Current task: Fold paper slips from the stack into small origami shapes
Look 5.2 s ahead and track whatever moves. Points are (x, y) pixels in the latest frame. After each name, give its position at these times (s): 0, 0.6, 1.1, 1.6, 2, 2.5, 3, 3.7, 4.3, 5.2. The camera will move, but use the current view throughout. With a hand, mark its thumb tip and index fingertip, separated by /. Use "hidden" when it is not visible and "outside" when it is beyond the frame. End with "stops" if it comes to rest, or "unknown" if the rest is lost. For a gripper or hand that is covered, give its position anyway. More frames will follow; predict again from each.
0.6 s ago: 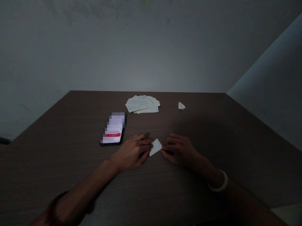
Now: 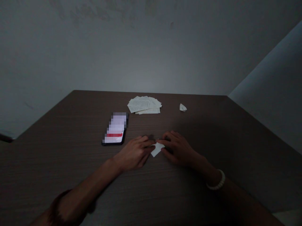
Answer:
left hand: (151, 152)/(157, 150) (151, 152)/(149, 153) (153, 151)/(155, 148) (154, 155)/(157, 151) (149, 153)/(157, 151) (149, 157)/(155, 154) (151, 155)/(154, 158) (151, 155)/(154, 158) (151, 153)/(155, 155) (155, 146)/(156, 148)
right hand: (163, 150)/(157, 142) (163, 150)/(159, 141) (163, 149)/(159, 146) (162, 144)/(166, 148) (165, 149)/(158, 148) (162, 150)/(158, 145) (163, 155)/(160, 145) (162, 155)/(159, 144) (163, 155)/(159, 142) (163, 155)/(159, 140)

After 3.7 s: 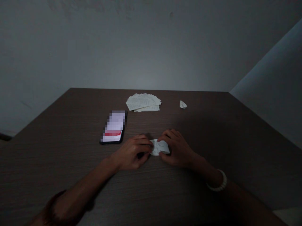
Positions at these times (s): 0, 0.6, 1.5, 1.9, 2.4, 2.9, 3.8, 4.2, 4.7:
left hand: (150, 154)/(153, 157) (150, 152)/(154, 153) (154, 144)/(155, 146) (154, 144)/(155, 147) (155, 145)/(158, 147) (154, 146)/(159, 146) (154, 146)/(158, 147) (154, 146)/(159, 147) (155, 145)/(155, 147)
right hand: (162, 154)/(159, 143) (162, 153)/(158, 140) (162, 153)/(158, 139) (162, 153)/(158, 139) (162, 153)/(159, 138) (162, 153)/(159, 139) (168, 159)/(160, 159) (166, 151)/(161, 152) (162, 151)/(160, 151)

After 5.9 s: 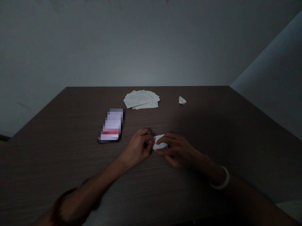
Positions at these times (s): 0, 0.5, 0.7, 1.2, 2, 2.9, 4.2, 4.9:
left hand: (153, 142)/(155, 145) (152, 142)/(155, 144) (152, 142)/(155, 144) (150, 146)/(154, 148) (150, 151)/(155, 151) (143, 147)/(148, 147) (154, 148)/(150, 149) (155, 151)/(155, 149)
right hand: (166, 154)/(158, 155) (166, 154)/(157, 154) (166, 154)/(157, 153) (167, 155)/(156, 155) (166, 155)/(159, 156) (166, 155)/(160, 156) (166, 152)/(161, 148) (168, 151)/(163, 146)

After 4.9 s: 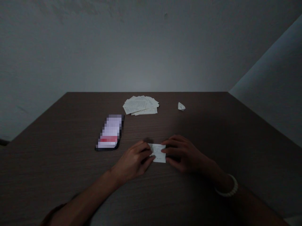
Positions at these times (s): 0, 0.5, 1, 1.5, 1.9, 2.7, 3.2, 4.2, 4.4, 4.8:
left hand: (155, 159)/(155, 157) (158, 164)/(154, 158) (154, 160)/(155, 160) (152, 163)/(157, 166) (151, 166)/(158, 166) (151, 167)/(159, 166) (152, 168)/(158, 166) (151, 169)/(157, 170) (151, 167)/(159, 166) (151, 167)/(157, 167)
right hand: (168, 159)/(162, 154) (165, 160)/(161, 158) (159, 158)/(158, 155) (159, 154)/(156, 144) (160, 153)/(155, 145) (160, 151)/(157, 144) (161, 150)/(157, 145) (161, 152)/(157, 147) (161, 152)/(158, 147) (163, 159)/(160, 157)

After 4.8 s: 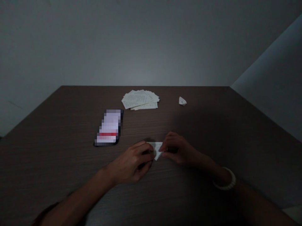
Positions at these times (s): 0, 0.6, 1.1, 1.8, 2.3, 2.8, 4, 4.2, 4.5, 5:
left hand: (152, 163)/(157, 163) (150, 169)/(155, 170) (152, 167)/(158, 165) (151, 167)/(158, 167) (152, 168)/(158, 166) (153, 166)/(157, 168) (152, 165)/(158, 165) (152, 165)/(158, 165) (152, 165)/(160, 162) (153, 166)/(159, 164)
right hand: (163, 154)/(160, 152) (162, 155)/(161, 153) (161, 152)/(158, 146) (162, 148)/(157, 142) (163, 148)/(157, 140) (163, 148)/(157, 141) (171, 160)/(163, 160) (171, 164)/(161, 164) (171, 164)/(161, 162) (169, 156)/(165, 155)

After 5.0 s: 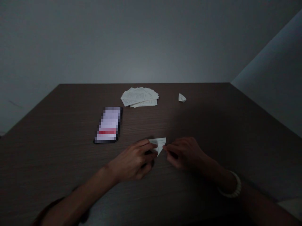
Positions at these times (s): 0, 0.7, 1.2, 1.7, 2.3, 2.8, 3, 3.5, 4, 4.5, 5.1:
left hand: (153, 162)/(158, 161) (153, 162)/(158, 162) (152, 162)/(158, 162) (150, 161)/(155, 162) (152, 149)/(154, 147) (151, 148)/(151, 142) (151, 149)/(152, 141) (151, 148)/(152, 141) (151, 148)/(154, 140) (152, 149)/(155, 140) (151, 145)/(154, 145)
right hand: (169, 152)/(165, 151) (168, 155)/(160, 152) (170, 151)/(164, 148) (163, 150)/(166, 150) (160, 154)/(166, 148) (158, 150)/(161, 141) (158, 149)/(158, 139) (158, 148)/(157, 139) (158, 148)/(156, 140) (159, 148)/(156, 139) (158, 144)/(157, 144)

